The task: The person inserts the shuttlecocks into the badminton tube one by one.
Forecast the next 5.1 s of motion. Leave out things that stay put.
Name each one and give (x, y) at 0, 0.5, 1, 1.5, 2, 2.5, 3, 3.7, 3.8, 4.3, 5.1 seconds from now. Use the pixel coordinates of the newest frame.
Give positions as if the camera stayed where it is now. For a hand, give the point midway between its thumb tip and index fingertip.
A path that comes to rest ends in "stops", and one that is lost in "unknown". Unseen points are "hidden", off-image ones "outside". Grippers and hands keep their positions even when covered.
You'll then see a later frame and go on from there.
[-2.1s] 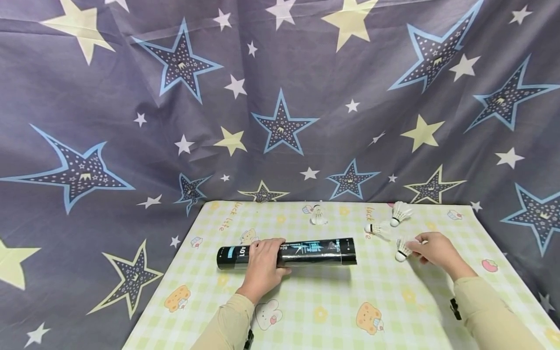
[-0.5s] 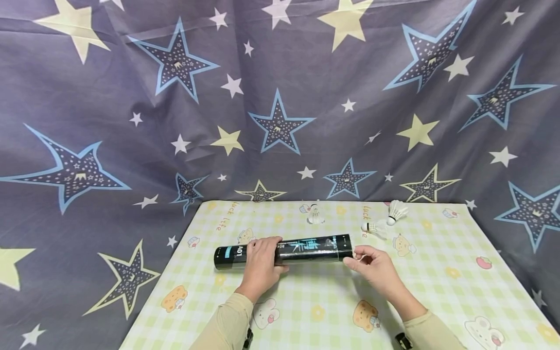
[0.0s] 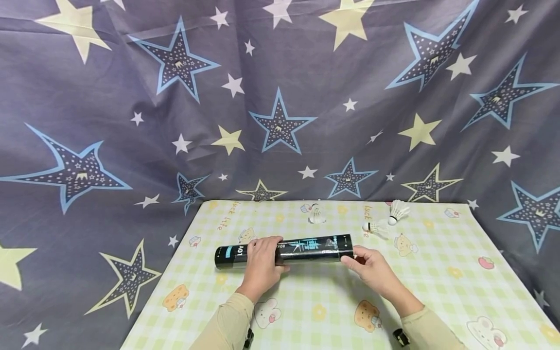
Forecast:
black badminton tube: (284, 252) (285, 253) (284, 252) (285, 253) (285, 254) (284, 253) (285, 252) (282, 251) (282, 251) (281, 250) (268, 243)
white feather shuttlecock: (376, 229) (376, 229) (376, 229) (376, 229) (376, 228) (371, 233) (368, 244) (354, 252) (354, 250) (348, 251) (340, 252)
left hand: (280, 251) (280, 253) (280, 252) (280, 252) (280, 254) (279, 252) (281, 251) (278, 251) (277, 250) (276, 250) (265, 243)
right hand: (333, 257) (334, 257) (361, 240) (382, 228) (377, 231) (372, 233) (365, 248) (346, 251) (344, 251) (329, 254) (348, 241)

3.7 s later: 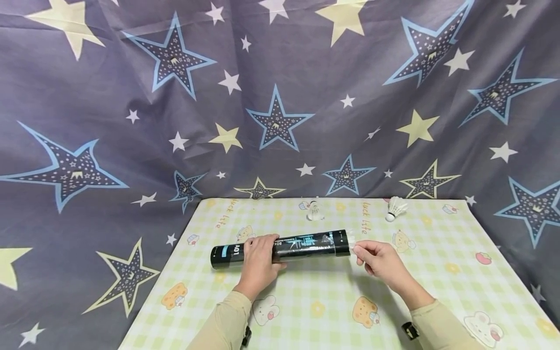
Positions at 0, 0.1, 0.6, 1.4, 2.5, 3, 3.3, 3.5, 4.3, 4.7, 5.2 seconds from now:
black badminton tube: (280, 249) (280, 249) (279, 248) (266, 241) (271, 247) (274, 246) (275, 248) (275, 249) (276, 252) (281, 250) (283, 258)
white feather shuttlecock: (352, 249) (352, 247) (346, 248) (338, 250) (350, 239) (344, 243) hidden hidden hidden hidden hidden
left hand: (276, 249) (275, 248) (275, 248) (264, 241) (268, 248) (271, 247) (271, 248) (271, 249) (274, 251) (258, 252) (260, 259)
right hand: (344, 249) (342, 249) (328, 252) (346, 238) (345, 240) (330, 248) (329, 253) (326, 255) (327, 260) (333, 258) (382, 223)

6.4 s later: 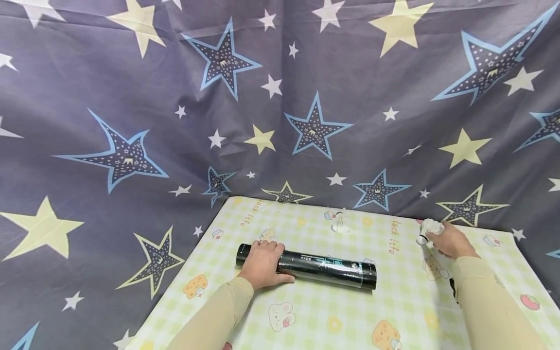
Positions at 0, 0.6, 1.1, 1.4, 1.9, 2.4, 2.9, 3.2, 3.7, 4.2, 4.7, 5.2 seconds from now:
white feather shuttlecock: (429, 231) (403, 247) (392, 272) (387, 274) (387, 270) hidden hidden hidden hidden hidden hidden hidden
white feather shuttlecock: (340, 224) (340, 224) (340, 224) (340, 224) (340, 224) (340, 224) (340, 224) (340, 224) (340, 224) (342, 221) (393, 245) (405, 268)
right hand: (427, 226) (403, 247) (390, 273) (374, 275) (363, 272) (358, 277) (387, 244) (365, 215) (339, 212) (340, 212) (387, 235) (405, 269)

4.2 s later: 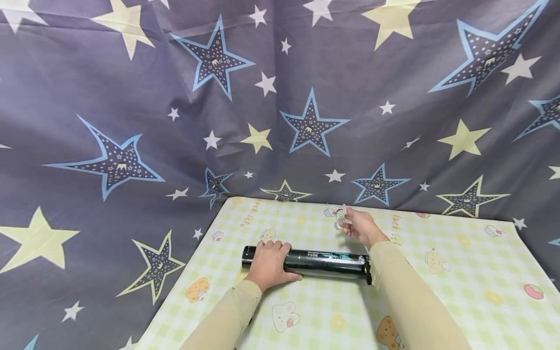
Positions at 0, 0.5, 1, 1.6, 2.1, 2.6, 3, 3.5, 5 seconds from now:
black badminton tube: (309, 262) (312, 263) (311, 262) (312, 261) (315, 255) (315, 256) (317, 259) (306, 240) (313, 237)
white feather shuttlecock: (342, 218) (394, 240) (407, 263) (393, 263) (394, 259) hidden hidden hidden hidden
left hand: (289, 262) (289, 262) (289, 261) (290, 260) (292, 257) (292, 256) (294, 258) (289, 247) (286, 242)
right hand: (339, 209) (388, 231) (407, 265) (381, 263) (376, 265) (370, 262) (364, 269) (387, 253) (400, 258)

